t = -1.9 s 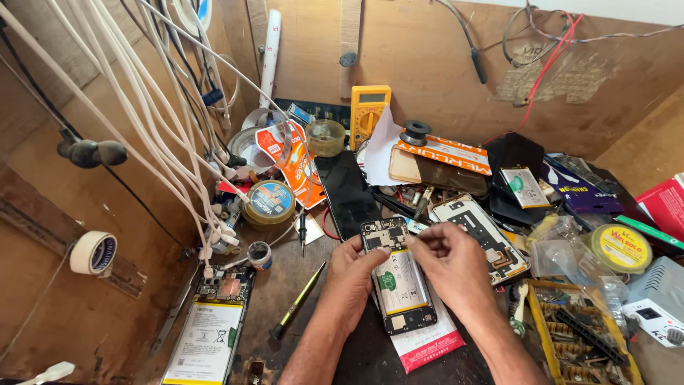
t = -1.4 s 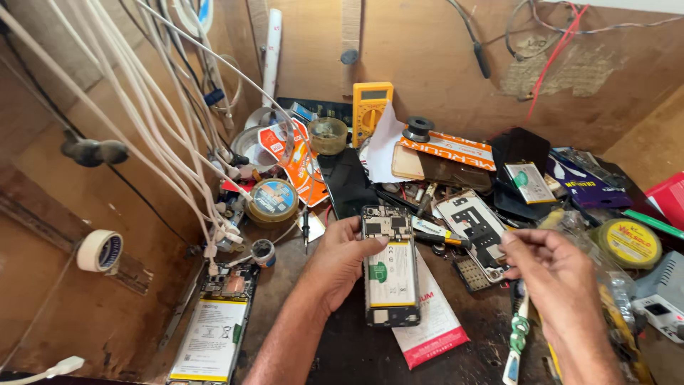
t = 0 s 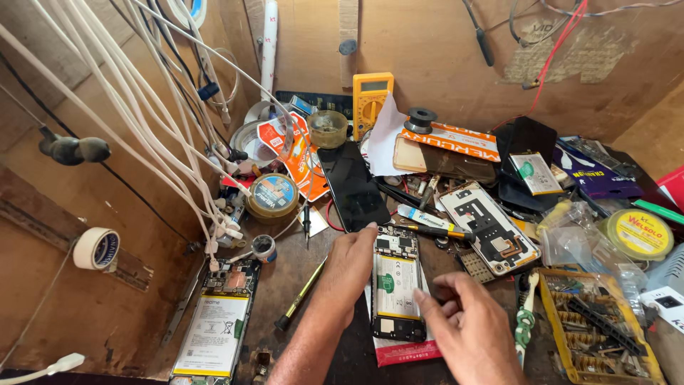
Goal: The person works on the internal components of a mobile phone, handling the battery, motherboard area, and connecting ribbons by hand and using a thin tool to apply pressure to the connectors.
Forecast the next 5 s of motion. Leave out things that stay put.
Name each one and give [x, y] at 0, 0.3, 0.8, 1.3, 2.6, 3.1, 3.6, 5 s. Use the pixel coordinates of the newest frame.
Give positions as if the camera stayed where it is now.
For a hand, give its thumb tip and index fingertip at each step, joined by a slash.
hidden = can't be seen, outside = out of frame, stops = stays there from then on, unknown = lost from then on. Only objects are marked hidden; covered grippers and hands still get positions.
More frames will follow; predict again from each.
opened phone with green battery sticker: [398, 283] [396, 283] [395, 285] [395, 286] [394, 285] [393, 284] [394, 285] [402, 300]
left hand: [371, 226]/[385, 250] [367, 231]/[375, 255] [385, 290]/[357, 247] [397, 306]/[360, 254] [412, 328]/[362, 261] [413, 325]/[360, 261] [410, 326]/[363, 262] [419, 216]/[387, 174]
right hand: [418, 296]/[439, 285] [394, 303]/[424, 275] [425, 302]/[432, 277] [433, 292]/[444, 263] [420, 290]/[421, 256] [414, 254]/[426, 254] [417, 257]/[427, 257] [420, 253]/[428, 250]

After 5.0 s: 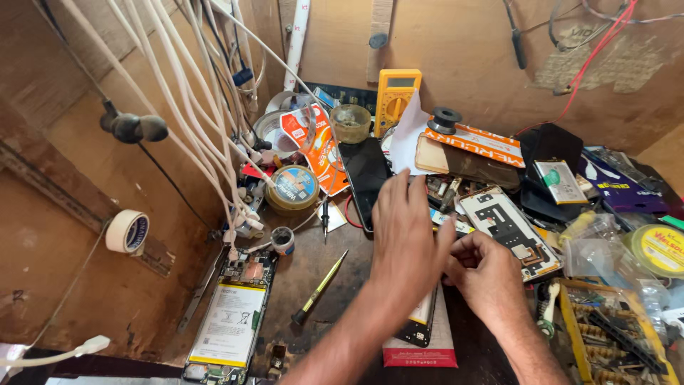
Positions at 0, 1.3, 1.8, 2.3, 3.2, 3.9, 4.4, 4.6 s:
opened phone with green battery sticker: [420, 305] [414, 282] stops
left hand: [448, 221]/[418, 175] [433, 311]/[381, 248] stops

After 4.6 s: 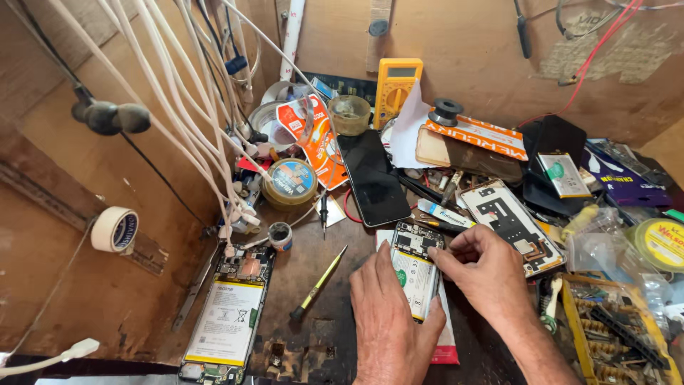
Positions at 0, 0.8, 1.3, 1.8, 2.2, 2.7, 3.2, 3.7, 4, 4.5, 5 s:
left hand: [435, 306]/[381, 244] [436, 310]/[382, 247] [440, 298]/[395, 240] [445, 285]/[405, 233] [444, 286]/[410, 232] [433, 266]/[413, 234] [426, 261]/[410, 239] [421, 265]/[408, 240] [417, 261]/[398, 237] [416, 263]/[400, 240] [390, 280]/[379, 249]
right hand: [434, 253]/[453, 253] [523, 230]/[525, 227] [513, 212]/[516, 208] [501, 216]/[509, 213] [501, 216]/[511, 217] [473, 231]/[484, 225] [438, 259]/[449, 250] [439, 256]/[448, 251] [447, 256]/[448, 252] [437, 259]/[443, 252] [432, 263]/[438, 258]

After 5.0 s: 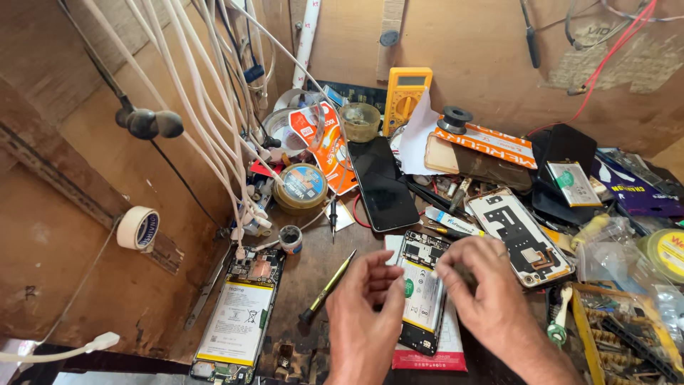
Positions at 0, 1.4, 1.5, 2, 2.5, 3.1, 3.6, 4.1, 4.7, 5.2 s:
opened phone with green battery sticker: [420, 292] [420, 288] [421, 288] [420, 288] [423, 291] [427, 286] [433, 286] stops
left hand: [399, 282]/[389, 251] [385, 288]/[374, 258] [385, 288]/[374, 258] [385, 287]/[374, 257] [397, 293]/[385, 261] [453, 329]/[396, 259] [465, 301]/[409, 236] [462, 275]/[407, 214] [443, 276]/[400, 219] [443, 275]/[405, 221]
right hand: [440, 267]/[447, 262] [428, 277]/[452, 247] [429, 272]/[457, 244] [426, 289]/[464, 246] [427, 287]/[461, 255] [502, 244]/[516, 238] [478, 249]/[490, 241] [463, 246]/[477, 233] [475, 244]/[488, 237] [476, 246]/[488, 245]

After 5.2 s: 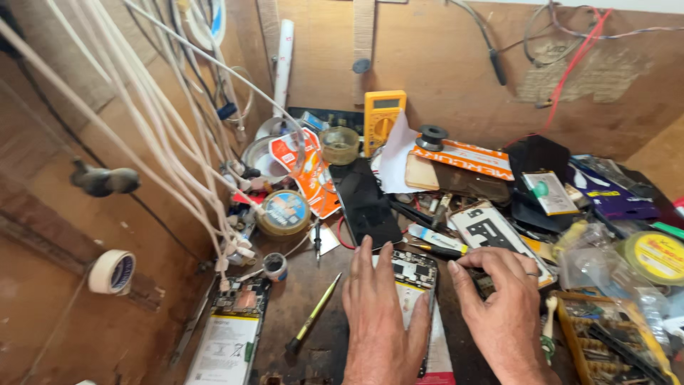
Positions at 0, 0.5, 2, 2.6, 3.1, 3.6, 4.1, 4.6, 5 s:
black marker pen: hidden hidden [528, 218] [471, 269] [461, 267] [439, 278] [463, 283] [453, 301] [462, 297]
black marker cap: hidden hidden [501, 215] [430, 264] [416, 253] [408, 251] [377, 233] [390, 256] hidden
left hand: [424, 299]/[383, 248] [429, 304]/[389, 250] [428, 289]/[392, 242] [411, 256]/[419, 243] [399, 246]/[408, 236] [398, 236]/[408, 227] [358, 216]/[366, 208] [375, 237]/[381, 232] [397, 275]/[378, 263]
right hand: [456, 267]/[467, 265] [459, 277]/[468, 272] [546, 231]/[546, 217] [483, 272]/[477, 265] [463, 244]/[436, 254] [433, 267]/[423, 290] [449, 281]/[441, 256] [446, 298]/[434, 272] [460, 295]/[443, 263]

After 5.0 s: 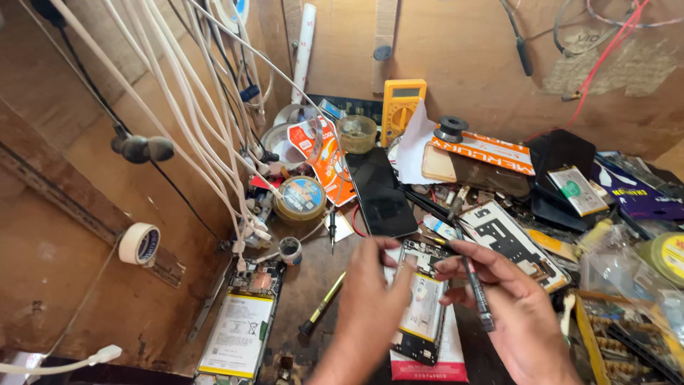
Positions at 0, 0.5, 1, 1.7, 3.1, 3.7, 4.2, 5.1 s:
opened phone with green battery sticker: [421, 303] [417, 294] stops
black marker pen: [476, 287] [494, 281] [490, 292] [491, 305] [492, 299] [482, 306] stops
left hand: [411, 262]/[392, 249] [439, 326]/[390, 271] [419, 327]/[408, 258] [432, 340]/[382, 273] stops
right hand: [474, 284]/[457, 252] [480, 275]/[464, 263] [482, 276]/[466, 263] [459, 299]/[455, 287] [458, 293]/[457, 284] [444, 301]/[445, 296] stops

